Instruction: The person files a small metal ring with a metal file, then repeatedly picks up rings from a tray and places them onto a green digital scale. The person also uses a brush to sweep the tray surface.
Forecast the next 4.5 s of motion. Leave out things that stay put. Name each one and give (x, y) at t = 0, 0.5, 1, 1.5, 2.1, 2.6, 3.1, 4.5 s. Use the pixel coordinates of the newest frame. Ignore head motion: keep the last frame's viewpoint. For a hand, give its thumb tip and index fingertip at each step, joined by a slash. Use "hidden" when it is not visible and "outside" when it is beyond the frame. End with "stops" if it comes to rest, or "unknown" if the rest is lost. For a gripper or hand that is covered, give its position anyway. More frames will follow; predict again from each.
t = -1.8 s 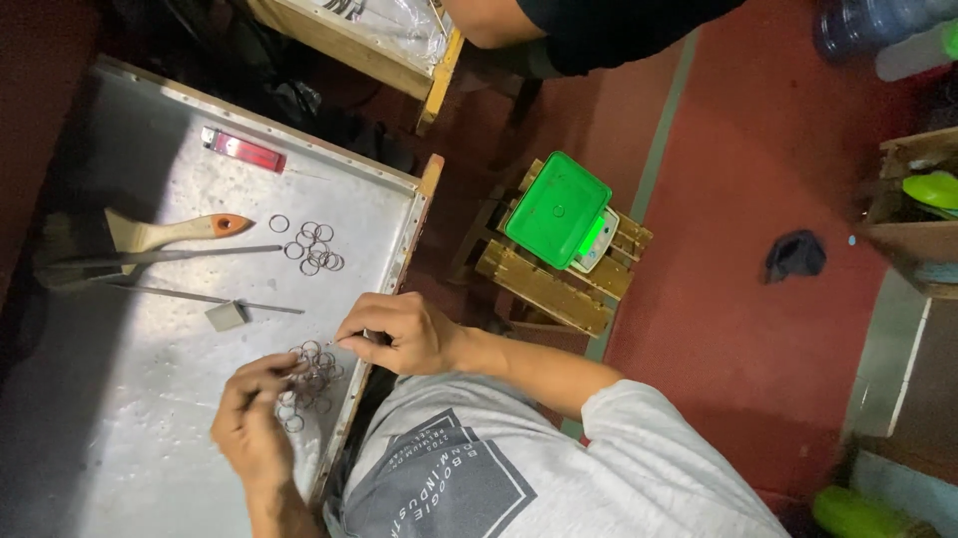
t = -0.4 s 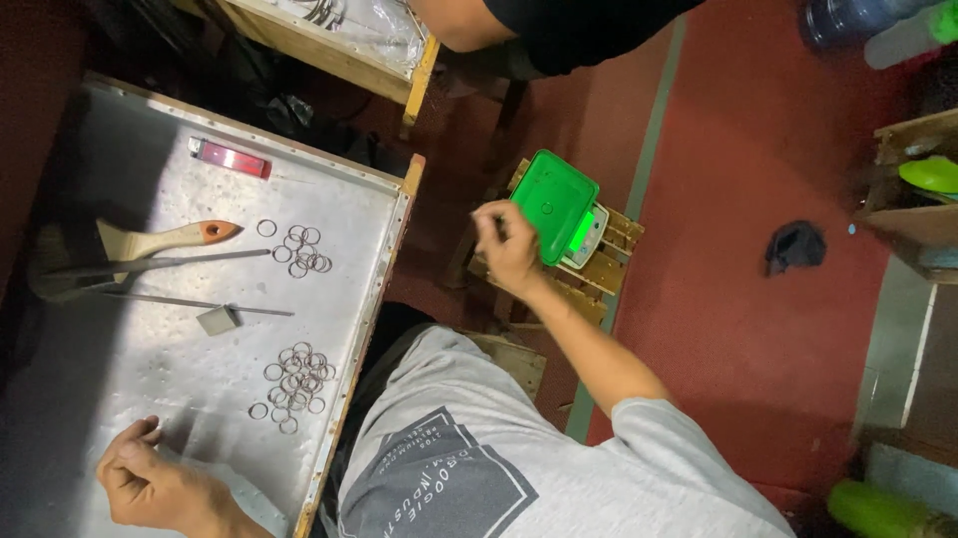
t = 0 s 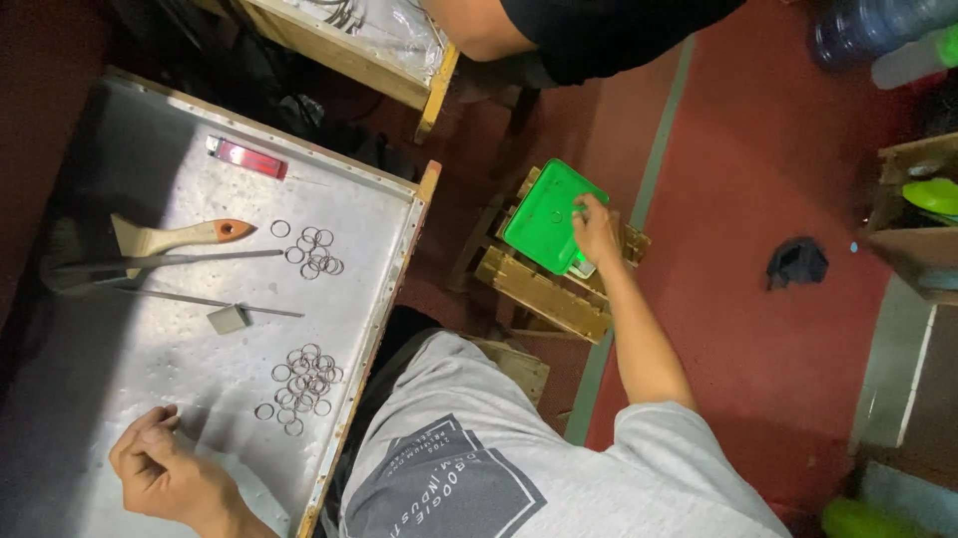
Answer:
small bunch of metal rings: hidden hidden hidden (304, 261) (280, 273) (274, 325) (269, 349) (277, 356)
left hand: (149, 431)/(176, 419) (250, 328)/(245, 319) (312, 271)/(314, 264) (309, 264)/(307, 262) (278, 277)/(277, 262) (277, 332)/(269, 327) (270, 356)/(261, 337) (277, 364)/(263, 349)
right hand: (578, 213)/(575, 203) (560, 221)/(563, 222) (554, 199)/(557, 199) (403, 235)/(403, 237) (313, 269)/(313, 269) (282, 321)/(281, 322) (280, 358)/(268, 350) (410, 253)/(401, 253)

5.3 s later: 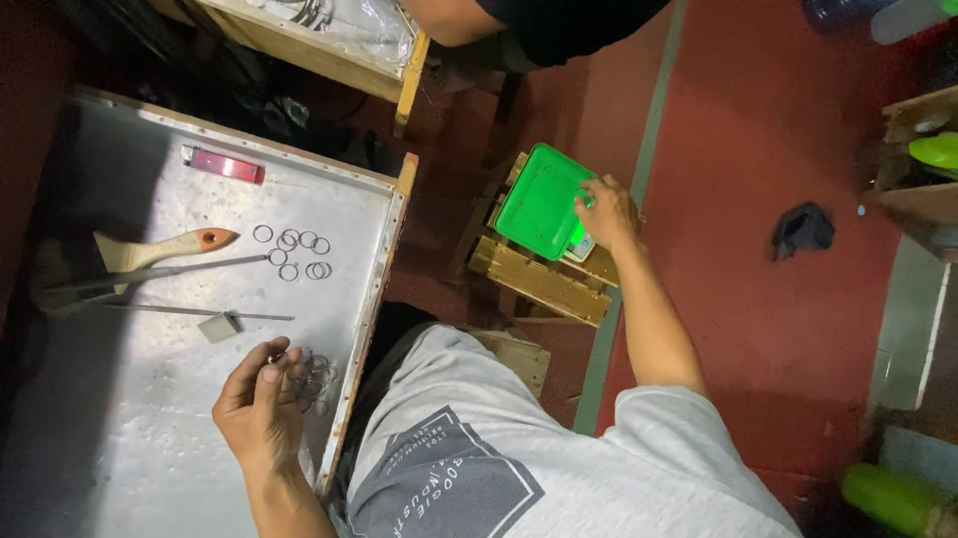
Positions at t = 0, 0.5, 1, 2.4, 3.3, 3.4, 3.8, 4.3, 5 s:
green digital scale: (549, 205) (549, 205) (549, 205) (550, 205) (546, 226) stops
small bunch of metal rings: (277, 360) (274, 362) (272, 364) (265, 366) (264, 366) (266, 366) (263, 367) stops
small metal ring: (581, 202) (545, 224) stops
left hand: (275, 364)/(268, 347) (272, 365)/(260, 347) (263, 365)/(257, 347) (251, 370)/(250, 352) (253, 372)/(253, 351) (253, 370)/(254, 350) (253, 370)/(253, 352) (247, 375)/(246, 355) (247, 375)/(246, 356)
right hand: (580, 199)/(583, 187) (579, 199)/(583, 177) (639, 199)/(641, 189) (559, 266)/(606, 190) (515, 266)/(599, 235) (514, 264)/(598, 237) (639, 247)/(685, 243) (620, 221)/(642, 210) (606, 228)/(614, 221)

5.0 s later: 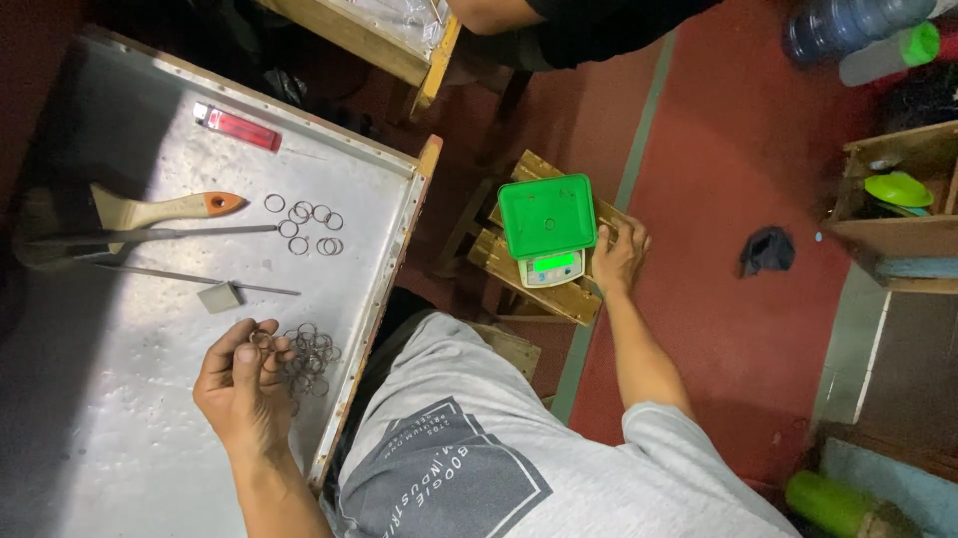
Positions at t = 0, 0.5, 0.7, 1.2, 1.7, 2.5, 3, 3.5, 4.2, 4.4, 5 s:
small metal ring: (549, 223) (549, 223) (549, 223) (549, 223) (549, 223) (548, 224) (539, 209) (242, 355) hidden hidden hidden
small metal ring: hidden hidden hidden hidden hidden hidden hidden hidden (526, 174) (546, 214) (540, 221)
left hand: (253, 345)/(249, 326) (255, 344)/(250, 324) (259, 343)/(246, 323) (258, 344)/(245, 324) (258, 342)/(241, 322) (253, 344)/(240, 326) (263, 337)/(263, 324) (274, 336)/(273, 323) (260, 341)/(260, 338) stops
right hand: (605, 229)/(612, 223) (602, 223)/(606, 219) (596, 224)/(600, 220) (579, 219)/(579, 214) (570, 220)/(569, 214) (553, 226)/(546, 217) (548, 203)/(549, 198) (284, 347)/(279, 330) (521, 174)/(522, 176) (546, 218)/(550, 220) (491, 180)/(476, 182)

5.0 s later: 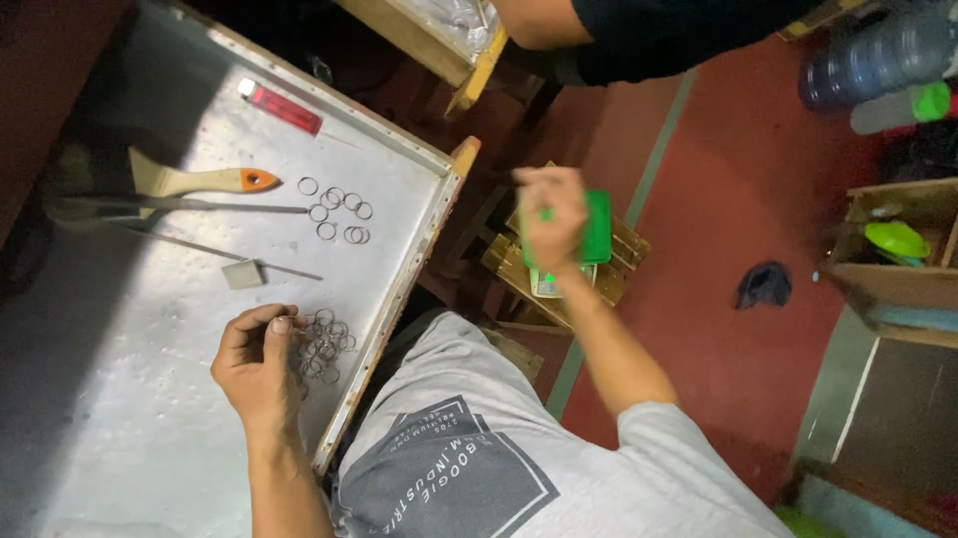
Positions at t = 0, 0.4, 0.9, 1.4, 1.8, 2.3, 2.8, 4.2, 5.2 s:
left hand: (283, 315)/(279, 314) (290, 309)/(284, 308) (293, 310)/(286, 306) (282, 311)/(291, 297) (291, 312)/(285, 312) (306, 317)/(297, 320) (300, 315)/(293, 317) (291, 319)/(286, 311) (275, 322)/(279, 323)
right hand: (529, 185)/(513, 185) (299, 325)/(290, 310) (305, 309)/(294, 304) (309, 305)/(297, 305) (318, 307)/(307, 310) (590, 203)/(591, 203) (562, 237)/(563, 231) (303, 307)/(299, 297) (295, 318)/(272, 302)

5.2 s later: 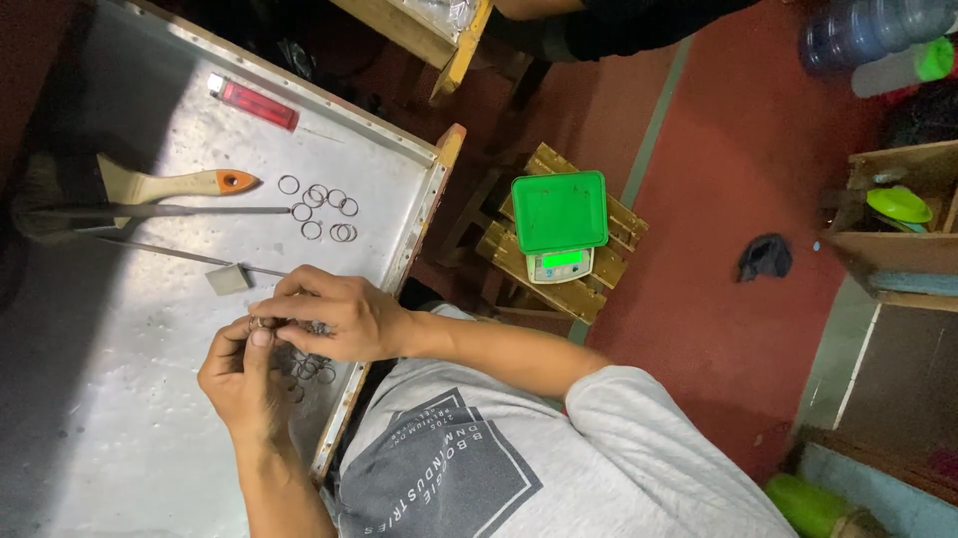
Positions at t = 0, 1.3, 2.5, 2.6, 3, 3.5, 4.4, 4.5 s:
small bunch of metal rings: (262, 324) (255, 331) (242, 327) stops
left hand: (261, 328)/(266, 329) (248, 334)/(271, 332) (239, 332)/(251, 328) stops
right hand: (279, 326)/(253, 311) (559, 168)/(571, 150) (314, 339)/(303, 321) (308, 342)/(294, 326) (304, 338)/(288, 326) (302, 340)/(289, 328) (538, 165)/(540, 159) (570, 184)/(576, 177)

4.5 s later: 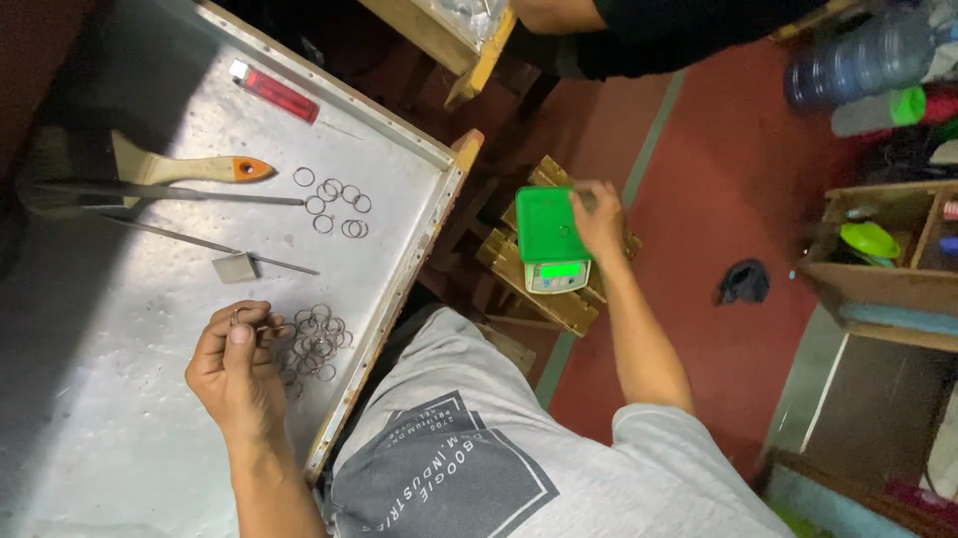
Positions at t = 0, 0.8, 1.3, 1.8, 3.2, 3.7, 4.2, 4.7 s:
paintbrush with orange-tipped handle: (148, 167) (148, 167) (148, 167) (141, 172) (146, 348) (182, 307) (204, 206) (206, 200)
small bunch of metal rings: (244, 318) (259, 317) (281, 346) (170, 425) (174, 420) (177, 429) (135, 445) (108, 423)
left hand: (243, 326)/(259, 318) (253, 318)/(272, 312) (286, 350)/(278, 339) (181, 424)/(196, 407) (200, 441)/(168, 407) (200, 434)/(187, 427) (159, 440)/(147, 431) (109, 431)/(115, 411)
right hand: (572, 195)/(578, 189) (571, 228)/(575, 226) (253, 362)/(255, 345) (202, 185)/(211, 163) (135, 372)/(129, 348) (168, 329)/(153, 313) (246, 183)/(159, 210) (365, 207)/(356, 192)

